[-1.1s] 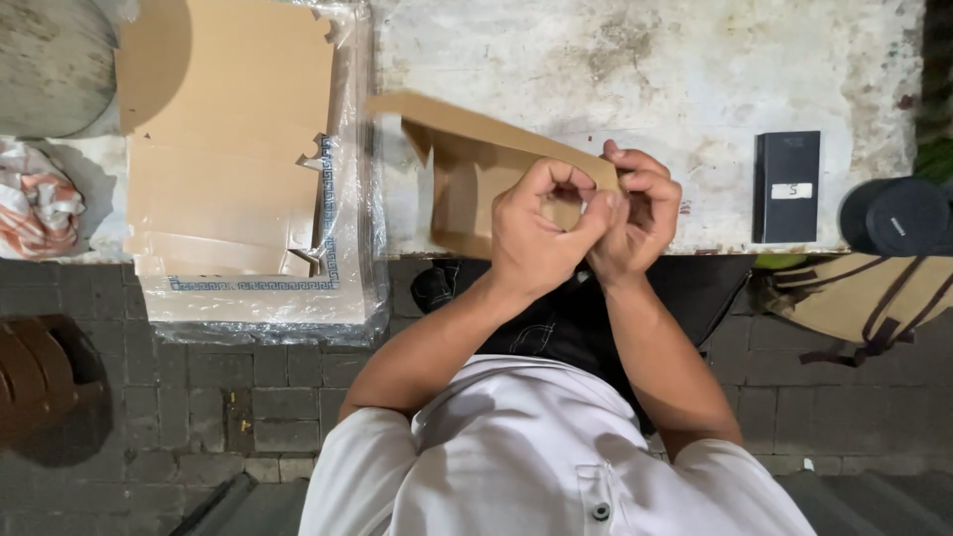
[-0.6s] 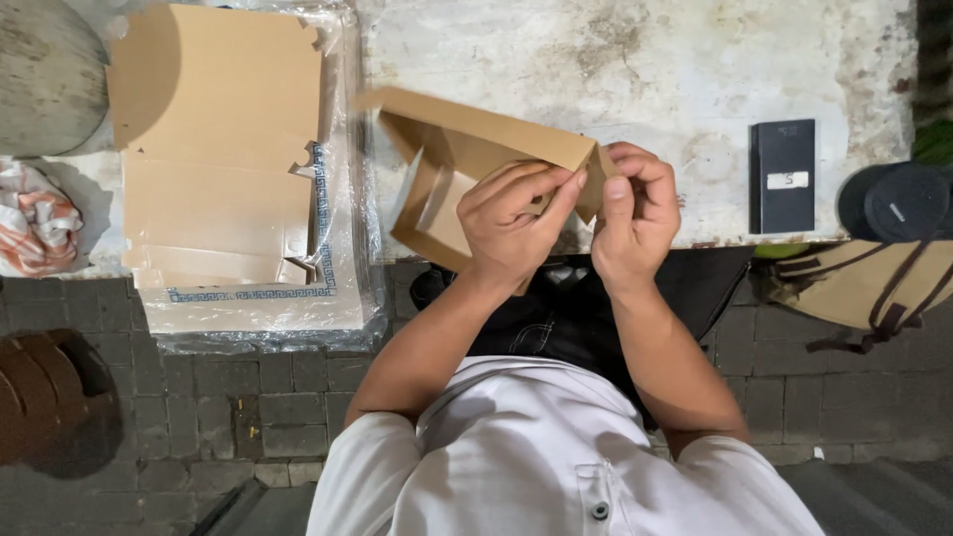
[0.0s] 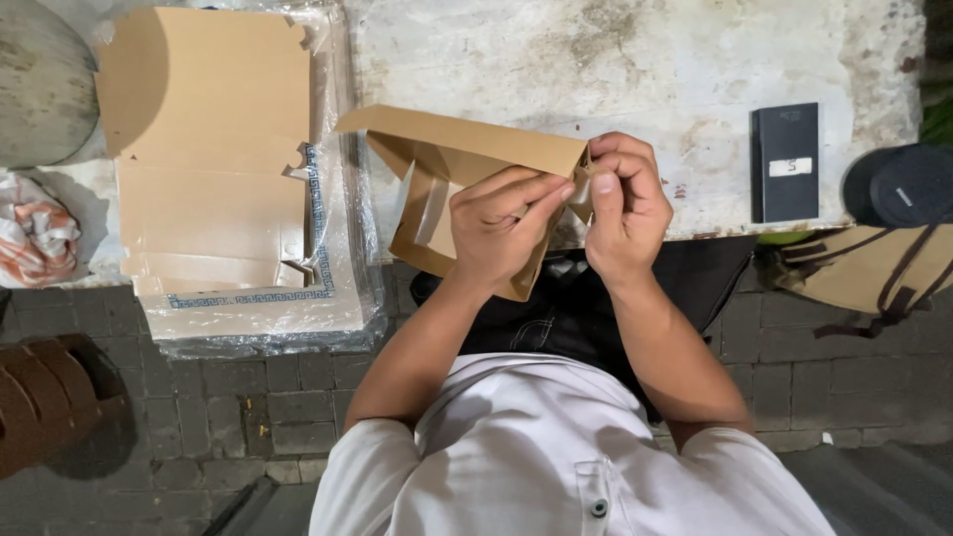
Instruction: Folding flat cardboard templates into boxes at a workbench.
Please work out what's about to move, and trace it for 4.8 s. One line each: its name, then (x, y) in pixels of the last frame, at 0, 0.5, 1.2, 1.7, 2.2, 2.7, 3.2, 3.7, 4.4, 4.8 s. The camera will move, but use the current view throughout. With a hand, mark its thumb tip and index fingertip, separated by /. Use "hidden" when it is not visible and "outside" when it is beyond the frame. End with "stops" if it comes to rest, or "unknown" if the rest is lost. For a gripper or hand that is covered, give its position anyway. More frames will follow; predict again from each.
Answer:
partly folded brown cardboard box: (476, 191) (480, 210) (505, 209) (509, 217) (501, 198) (482, 201) (558, 213) (564, 188) (582, 136) (590, 149)
left hand: (570, 184)/(569, 179) (562, 192)/(556, 184) (563, 209)/(562, 197) (563, 202)/(564, 195) (544, 198)/(516, 189) (556, 198)/(532, 198) (542, 243)/(573, 234) (536, 173)/(496, 122) (588, 236)/(595, 204) (579, 210)/(579, 197)
right hand: (604, 167)/(590, 175) (600, 171)/(584, 181) (590, 206)/(584, 199) (577, 221)/(610, 187) (566, 218)/(600, 177) (561, 217)/(576, 172) (657, 150)/(657, 108) (675, 127)/(755, 67) (618, 191)/(637, 192) (610, 202)/(603, 197)

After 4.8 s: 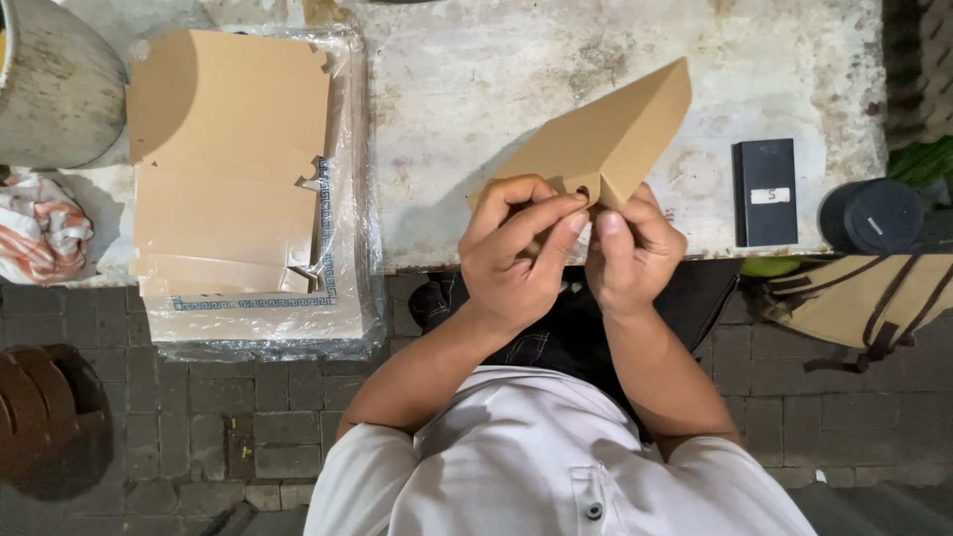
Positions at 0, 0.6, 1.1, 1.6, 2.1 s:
partly folded brown cardboard box: (588, 156) (582, 146) (576, 152) (569, 151) (557, 160)
left hand: (578, 207)/(579, 193) (583, 196)/(590, 188) (583, 197)/(593, 183) (567, 211)/(587, 200) (574, 194)/(583, 154)
right hand: (606, 209)/(599, 205) (606, 201)/(598, 199) (591, 209)/(582, 211) (590, 211)/(588, 182) (605, 204)/(591, 184)

